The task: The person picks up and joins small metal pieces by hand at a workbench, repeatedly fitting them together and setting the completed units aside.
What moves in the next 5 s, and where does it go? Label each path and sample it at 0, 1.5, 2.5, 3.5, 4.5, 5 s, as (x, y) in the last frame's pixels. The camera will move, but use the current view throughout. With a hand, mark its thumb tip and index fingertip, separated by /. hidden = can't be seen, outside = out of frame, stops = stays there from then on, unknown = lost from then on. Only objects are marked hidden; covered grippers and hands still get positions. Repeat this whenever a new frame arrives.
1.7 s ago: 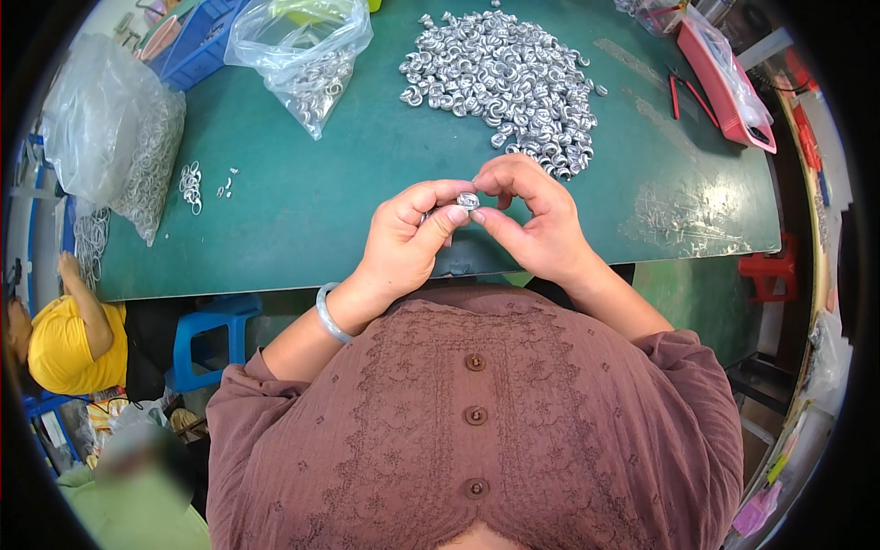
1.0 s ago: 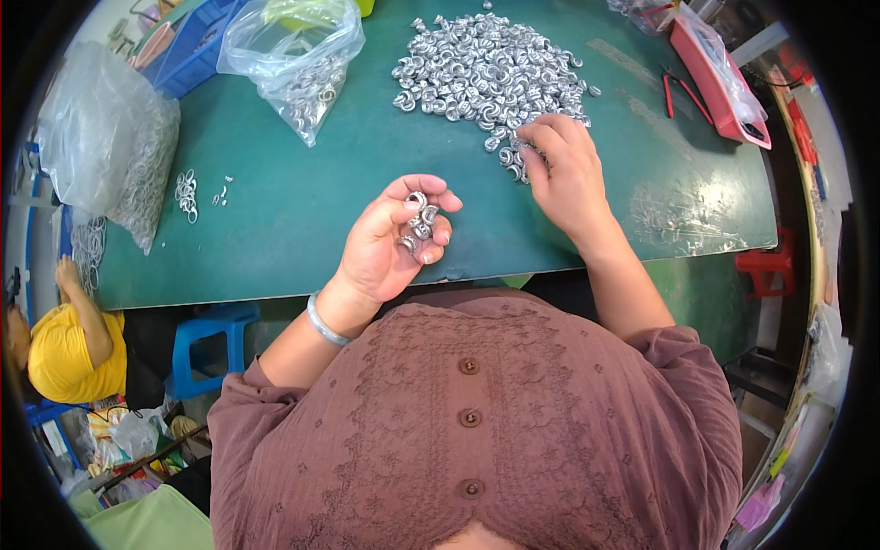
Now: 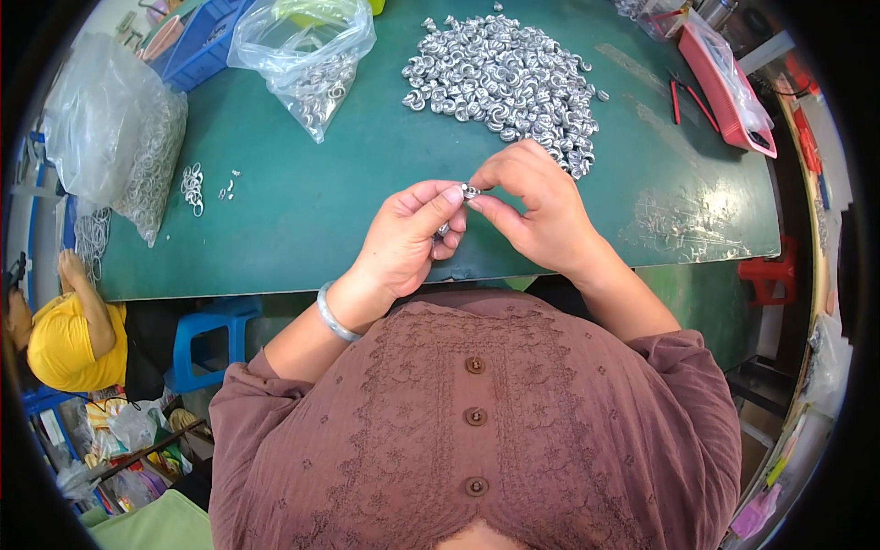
handful of silver metal pieces: (441, 230) (424, 219) (427, 222) (419, 229) (420, 228) (428, 229)
small curved silver metal piece: (470, 192) (470, 200) (471, 208) (468, 212) (468, 210) (476, 209)
left hand: (455, 188)/(465, 195) (469, 208)/(466, 197) (463, 214)/(465, 195) (459, 216)/(464, 215) (462, 212)/(468, 210) (465, 213)/(477, 209)
right hand: (484, 201)/(488, 186) (485, 207)/(480, 195) (482, 212)/(478, 207) (478, 222)/(475, 215) (483, 217)/(476, 214) (488, 222)/(490, 214)

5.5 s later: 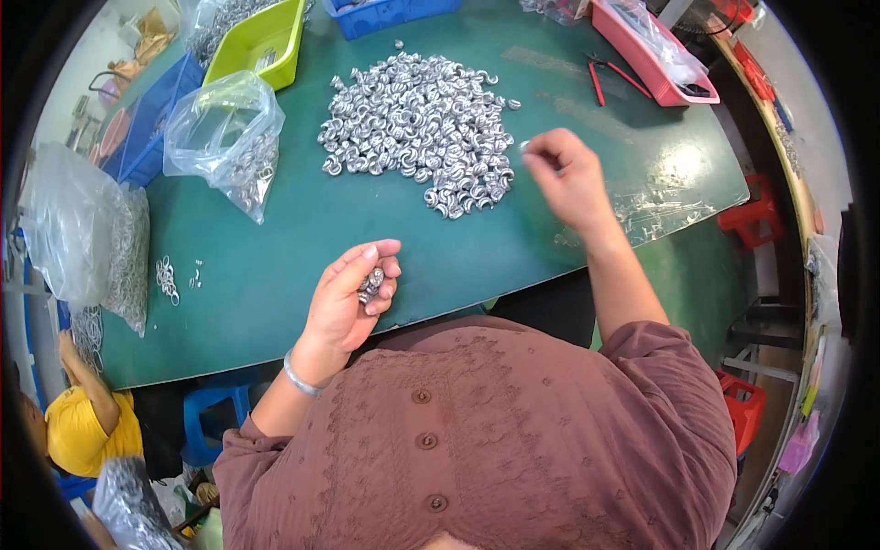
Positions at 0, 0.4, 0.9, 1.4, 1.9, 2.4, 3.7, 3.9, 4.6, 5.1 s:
handful of silver metal pieces: (370, 286) (346, 272) hidden hidden hidden hidden hidden hidden hidden hidden
small curved silver metal piece: (525, 146) (543, 146) (562, 147) (580, 149) stops
small curved silver metal piece: hidden hidden hidden hidden (366, 178) (369, 195) (397, 196) stops
left hand: (372, 247)/(394, 247) (340, 237)/(367, 237) (169, 105)/(180, 101) (219, 125)/(217, 113) (329, 177)/(334, 166) (364, 204)/(368, 194) (389, 211)/(384, 204) (387, 198)/(382, 200) stops
right hand: (530, 160)/(533, 154) (587, 148)/(589, 145) (578, 143)/(587, 140) (426, 168)/(423, 152) (379, 175)/(375, 166) (374, 197)/(373, 195) (406, 191)/(403, 188) (399, 182)/(398, 177) (401, 186)/(400, 182) (402, 194)/(403, 187)

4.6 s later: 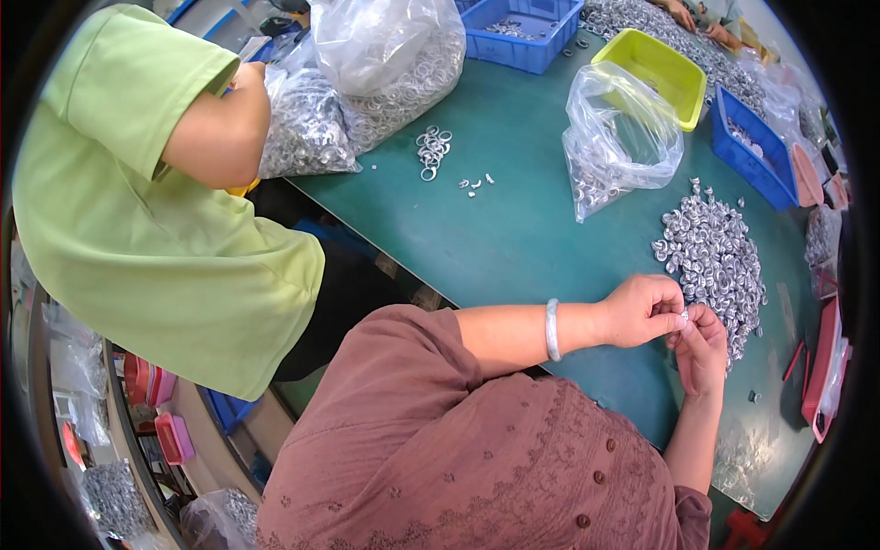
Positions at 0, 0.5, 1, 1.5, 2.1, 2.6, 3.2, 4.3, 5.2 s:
right hand: (686, 320)/(686, 315) (681, 325)/(683, 320) (680, 328)/(682, 324) (678, 329)/(681, 327) (674, 332)/(677, 332) (673, 340)/(680, 337) (675, 335)/(680, 335) (683, 319)/(687, 313) (676, 327)/(683, 321)

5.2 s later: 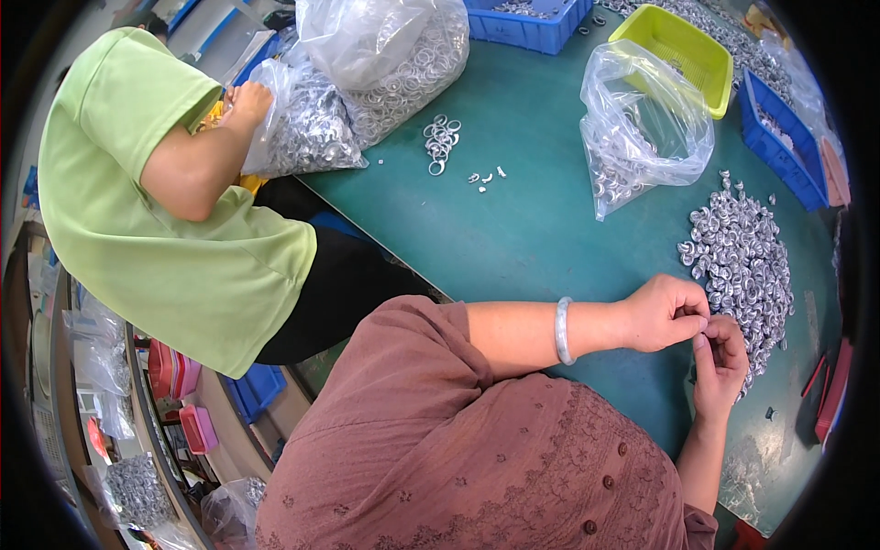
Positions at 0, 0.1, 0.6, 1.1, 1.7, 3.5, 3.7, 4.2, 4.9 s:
left hand: (698, 323)/(699, 325) (699, 325)/(701, 323) (699, 327)/(703, 321) (695, 335)/(700, 329) (696, 336)/(701, 330) (695, 334)/(697, 328) (694, 335)/(697, 327) stops

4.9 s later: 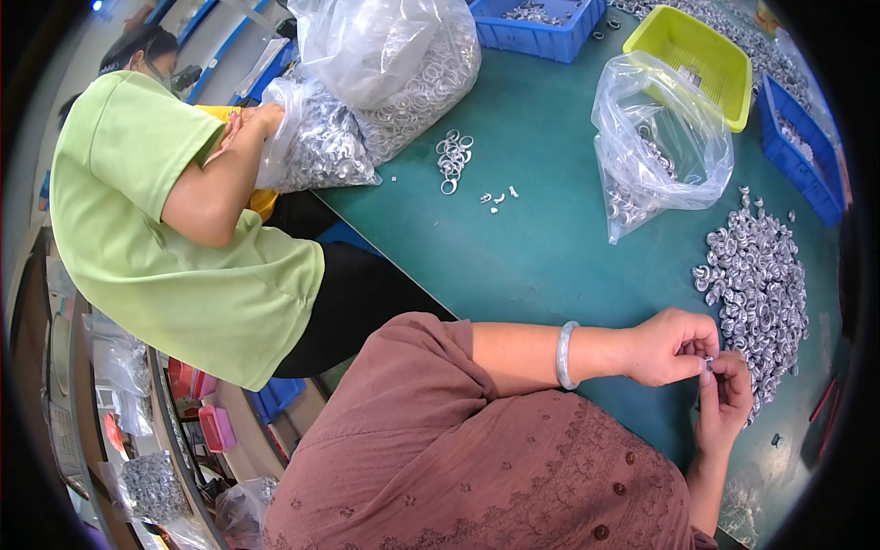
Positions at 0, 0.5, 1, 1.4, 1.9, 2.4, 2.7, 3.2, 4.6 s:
small curved silver metal piece: (708, 364) (707, 364) (709, 357) (706, 346) (703, 347) (702, 346) (702, 345) (702, 346) (701, 331)
left hand: (699, 368)/(707, 360) (698, 368)/(706, 360) (701, 364)/(707, 355) (702, 347)/(712, 335) (695, 351)/(709, 338) (692, 349)/(707, 335) (693, 350)/(708, 334) (693, 349)/(706, 337) (697, 319)/(705, 326)
right hand: (705, 373)/(713, 369) (704, 374)/(712, 369) (709, 370)/(715, 363) (707, 362)/(712, 351) stops

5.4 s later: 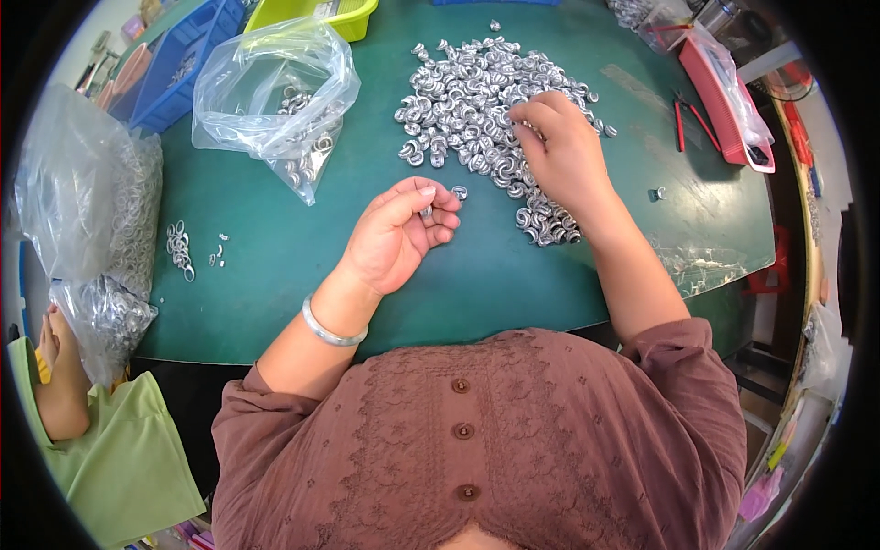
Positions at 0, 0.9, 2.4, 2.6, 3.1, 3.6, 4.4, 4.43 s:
small curved silver metal piece: (426, 212) (417, 225) hidden hidden (408, 226) (413, 224) (419, 232) (419, 232)
small curved silver metal piece: hidden (442, 186) (440, 184) (433, 179) (431, 177) (437, 189) (419, 227) (419, 227)
left hand: (425, 188)/(442, 191) (427, 182)/(437, 198) (434, 187)/(442, 166) (425, 180)/(438, 166) (416, 172)/(439, 171) (419, 176)/(435, 187) (425, 181)/(444, 208) (425, 180)/(444, 209)
right hand: (519, 128)/(516, 117) (453, 194)/(441, 182) (460, 183)/(442, 187) (457, 187)/(440, 190) (456, 189)/(436, 192) (455, 190)/(444, 174) (454, 188)/(444, 189) (453, 187)/(444, 189)

